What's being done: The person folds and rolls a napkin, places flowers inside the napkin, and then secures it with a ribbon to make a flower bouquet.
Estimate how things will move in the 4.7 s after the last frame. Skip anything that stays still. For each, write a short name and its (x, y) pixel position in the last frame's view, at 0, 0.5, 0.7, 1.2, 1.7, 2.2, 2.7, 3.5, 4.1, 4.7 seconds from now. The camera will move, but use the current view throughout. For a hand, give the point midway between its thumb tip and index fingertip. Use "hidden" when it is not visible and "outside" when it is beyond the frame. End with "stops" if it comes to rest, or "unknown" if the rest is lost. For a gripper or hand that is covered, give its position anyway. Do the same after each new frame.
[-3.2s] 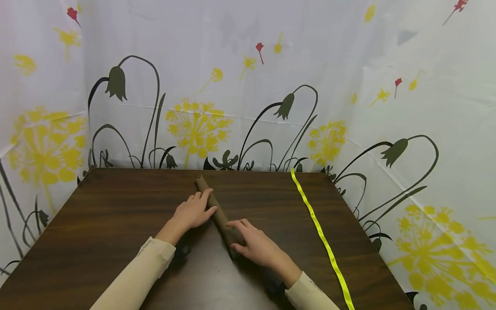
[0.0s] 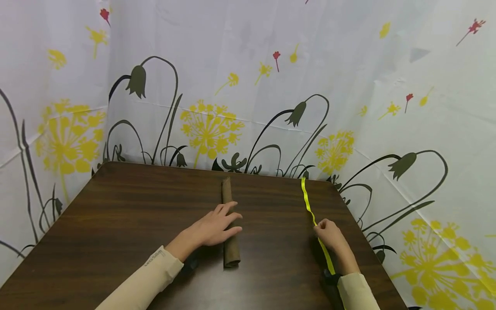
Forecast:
yellow ribbon: (316, 227) (299, 223) (286, 212) (252, 187) (234, 173) (233, 170) (225, 173) (225, 177) (221, 178) (231, 192)
left hand: (232, 222) (239, 221) (248, 215) (230, 190) (202, 171) (202, 170) (198, 175) (194, 178) (182, 181) (187, 194)
right hand: (306, 228) (278, 221) (263, 213) (246, 190) (242, 178) (242, 174) (236, 178) (239, 184) (232, 186) (247, 199)

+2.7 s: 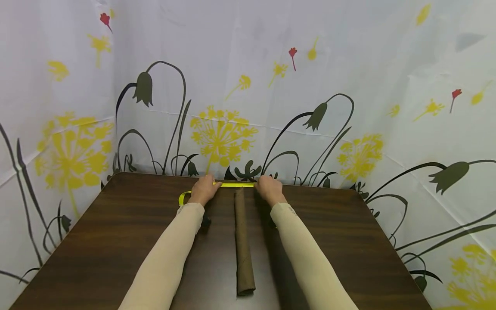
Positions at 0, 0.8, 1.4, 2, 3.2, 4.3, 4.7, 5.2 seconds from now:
yellow ribbon: (237, 185) (236, 190) (231, 191) (243, 208) (249, 243) (254, 244) (255, 243) (258, 242)
left hand: (209, 185) (205, 188) (192, 191) (197, 205) (169, 245) (193, 205) (207, 181) (241, 181)
right hand: (250, 188) (253, 194) (245, 196) (262, 211) (299, 243) (302, 207) (287, 195) (264, 187)

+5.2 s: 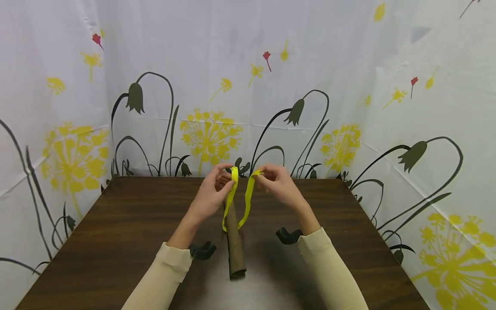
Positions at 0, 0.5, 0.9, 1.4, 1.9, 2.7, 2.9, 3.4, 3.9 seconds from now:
yellow ribbon: (239, 224) (240, 222) (239, 223) (232, 212) (228, 224) (228, 222) (227, 219) stops
left hand: (224, 173) (232, 172) (232, 176) (216, 175) (213, 177) (213, 177) (213, 178) (215, 183) (216, 186)
right hand: (245, 177) (235, 176) (232, 175) (228, 196) (209, 273) (222, 226) (223, 222) (223, 218) (223, 217)

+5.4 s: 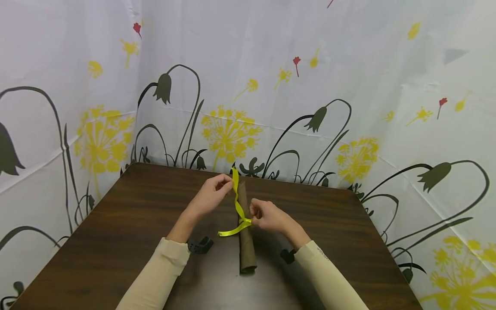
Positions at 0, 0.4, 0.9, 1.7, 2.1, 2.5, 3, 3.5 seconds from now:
left hand: (225, 184) (221, 184) (219, 186) (201, 194) (185, 212) (176, 219) stops
right hand: (244, 217) (247, 222) (259, 223) (275, 217) (282, 221) (290, 226) (291, 229) (292, 237)

